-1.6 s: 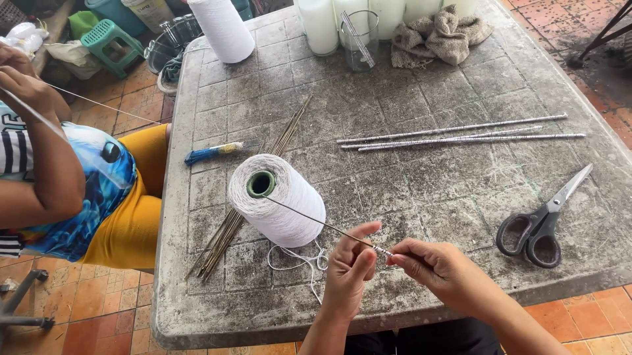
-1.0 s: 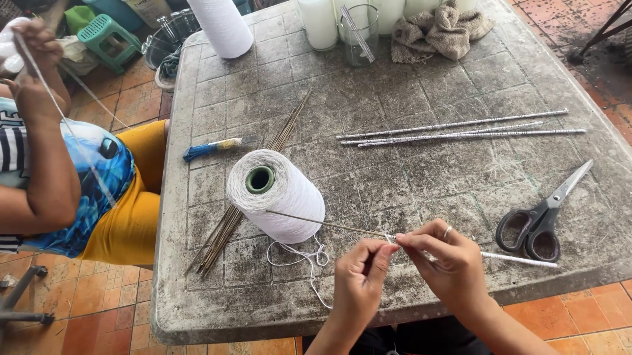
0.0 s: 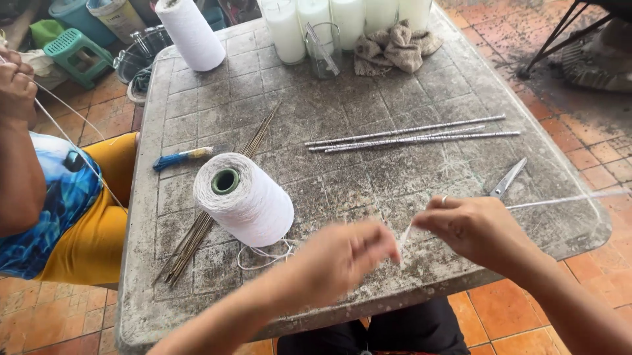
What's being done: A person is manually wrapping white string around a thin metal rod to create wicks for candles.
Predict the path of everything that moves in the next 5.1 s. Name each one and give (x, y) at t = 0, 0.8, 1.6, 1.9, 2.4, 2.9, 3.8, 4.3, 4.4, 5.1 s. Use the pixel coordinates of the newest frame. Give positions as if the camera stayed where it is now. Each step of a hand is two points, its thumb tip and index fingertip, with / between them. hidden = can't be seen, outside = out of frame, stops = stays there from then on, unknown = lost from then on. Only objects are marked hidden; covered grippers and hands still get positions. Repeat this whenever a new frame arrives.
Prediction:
thin metal rod partly wrapped in white string: (489, 210) (457, 211) (455, 202) (463, 197) (508, 181) (450, 224) (448, 229) (465, 213) (467, 211) (500, 198)
loose strand of white string: (403, 240) (370, 283) (341, 242) (341, 243) (356, 232) (353, 276) (364, 235) (362, 246) (358, 249) (363, 229)
left hand: (390, 250)/(393, 263) (392, 246)/(394, 263) (415, 270)/(419, 279) (410, 282)/(415, 291) (346, 279)/(346, 225) (372, 232)/(370, 252) (368, 267)/(372, 280) (366, 234)/(370, 251) (389, 300)/(392, 310) (357, 241)/(358, 254)
right hand: (427, 225)/(417, 224) (442, 224)/(426, 220) (415, 213)/(401, 191) (428, 200)/(407, 195) (475, 182)/(468, 169) (432, 235)/(420, 234) (437, 238)/(417, 237) (420, 233)/(421, 235) (424, 226)/(425, 224) (458, 214)/(446, 207)

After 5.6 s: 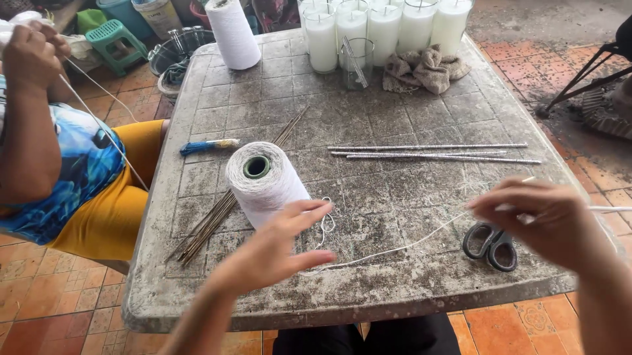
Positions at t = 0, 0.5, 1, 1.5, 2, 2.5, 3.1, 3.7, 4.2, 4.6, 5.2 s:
thin metal rod partly wrapped in white string: (518, 207) (423, 252) (451, 219) (450, 244) (453, 239) (433, 245) (457, 218) (488, 225) (492, 185) (427, 208) (455, 200)
loose strand of white string: (341, 264) (336, 258) (326, 244) (303, 267) (323, 242) (346, 269) (322, 252) (314, 251) (307, 216) (270, 239) (273, 234)
left hand: (333, 263)/(334, 209) (390, 227)/(387, 247) (399, 293)/(395, 304) (371, 205)/(375, 212) (342, 215)/(372, 194) (392, 225)/(388, 245) (403, 312)/(405, 325) (360, 201)/(358, 211) (318, 284)/(343, 248) (387, 229)/(389, 247) (389, 232)/(394, 245)
right hand: (485, 219)/(478, 208) (418, 260)/(414, 256) (418, 233)/(415, 229) (425, 260)/(425, 260) (445, 249)/(440, 246) (422, 255)/(419, 252) (423, 229)/(418, 227) (445, 250)/(453, 252) (467, 195)/(459, 191) (411, 217)/(410, 217) (419, 210)/(413, 207)

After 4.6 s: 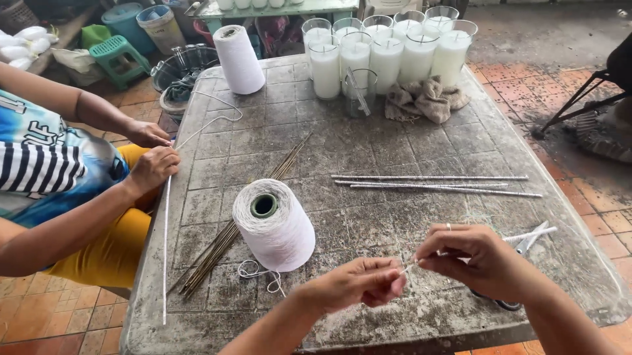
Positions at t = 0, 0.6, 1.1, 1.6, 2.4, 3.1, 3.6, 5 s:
thin metal rod partly wrapped in white string: (434, 256) (461, 244) (441, 275) (456, 256) (560, 230) (452, 273) (479, 251) (461, 265)
loose strand of white string: (276, 283) (280, 280) (314, 277) (329, 278) (340, 295) (312, 287) (317, 294) (333, 301)
left hand: (394, 275)/(397, 295) (397, 281)/(401, 293) (382, 247)/(385, 254) (419, 345)/outside (337, 282)/(340, 292) (379, 230)/(380, 247) (419, 347)/(430, 354) (393, 265)/(399, 274)
right hand: (419, 264)/(417, 264) (425, 253)/(419, 248) (429, 284)/(428, 288) (425, 266)/(424, 265) (523, 241)/(520, 234) (431, 285)/(428, 284) (431, 260)/(425, 253) (432, 280)/(429, 277)

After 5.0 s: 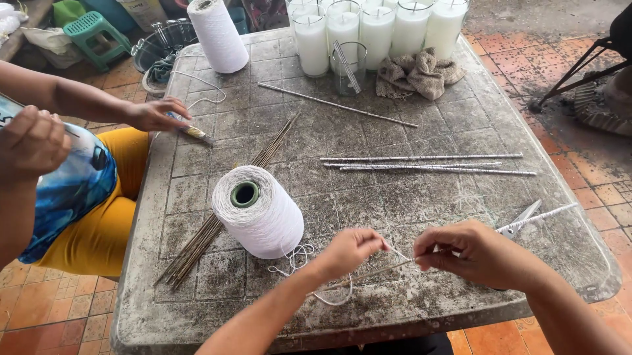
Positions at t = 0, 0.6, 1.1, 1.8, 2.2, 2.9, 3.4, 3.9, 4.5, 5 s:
thin metal rod partly wrapped in white string: (449, 248) (453, 245) (445, 247) (471, 228) (446, 248) (422, 250) (421, 251) (396, 252) stops
loose strand of white string: (321, 286) (302, 257) (341, 263) (355, 285) (307, 276) stops
left hand: (381, 248)/(387, 257) (382, 268)/(389, 277) (396, 326)/(401, 335) (362, 274)/(360, 237) (385, 244)/(395, 232) (391, 250)/(383, 223) (379, 245)/(387, 230) (373, 247)/(378, 234) (366, 246)/(368, 236) (369, 250)/(370, 242)
right hand: (419, 265)/(417, 261) (416, 261)/(409, 260) (422, 260)/(399, 253) (446, 238)/(428, 222) (412, 248)/(406, 234) (397, 252)/(391, 238) (394, 249)/(386, 235) (387, 251)/(383, 259) (385, 251)/(382, 250) (383, 254)/(385, 246)

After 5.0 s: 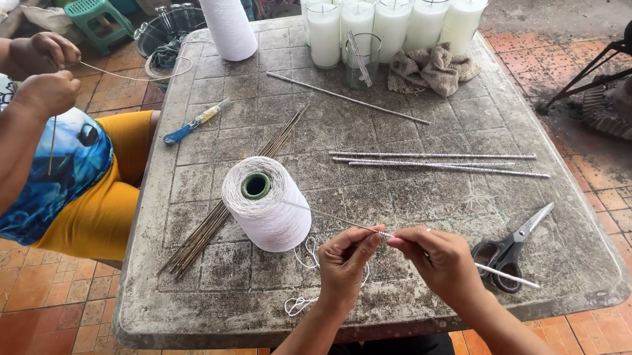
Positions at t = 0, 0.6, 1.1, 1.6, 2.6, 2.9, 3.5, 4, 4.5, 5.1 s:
thin metal rod partly wrapped in white string: (409, 244) (408, 244) (407, 245) (405, 251) (416, 269) (416, 272) (419, 272) (425, 276) (430, 276) (431, 275)
left hand: (378, 243)/(379, 235) (378, 248)/(377, 241) (370, 244)/(373, 234) (366, 247)/(369, 225) (366, 259)/(369, 247) (371, 259)/(362, 262) (366, 262)/(359, 258) (369, 267)/(361, 261) stops
right hand: (392, 248)/(394, 240) (394, 253)/(392, 246) (388, 250)/(387, 245) (388, 252)/(383, 258) (388, 266)/(392, 280) (384, 274)/(396, 279) (390, 270)/(394, 281) (393, 277)/(413, 287) (397, 278)/(417, 288) (405, 277)/(419, 290)

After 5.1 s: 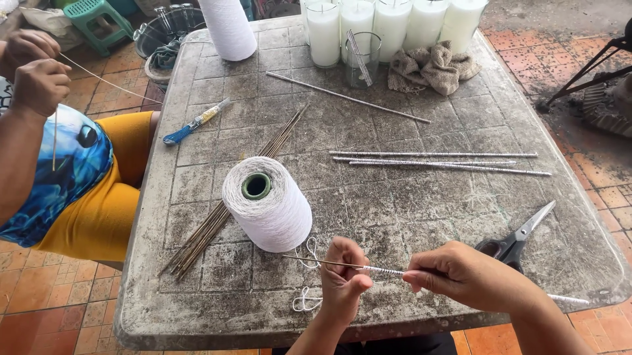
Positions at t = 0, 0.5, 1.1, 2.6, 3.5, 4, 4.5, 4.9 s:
thin metal rod partly wrapped in white string: (433, 278) (439, 277) (435, 268) (461, 258) (432, 257) (458, 261) (436, 268) (461, 262)
left hand: (371, 274)/(360, 263) (372, 270)/(357, 272) (375, 265)/(374, 262) (376, 257)/(381, 258) (382, 265)/(381, 259) (382, 258)/(384, 256) (376, 258)/(378, 251) (377, 255)/(383, 254)
right hand: (406, 280)/(420, 293) (407, 280)/(424, 293) (401, 277)/(409, 275) (396, 251)/(402, 252) (388, 270)/(392, 260) (400, 251)/(401, 245) (392, 263)/(399, 272) (394, 250)/(393, 249)

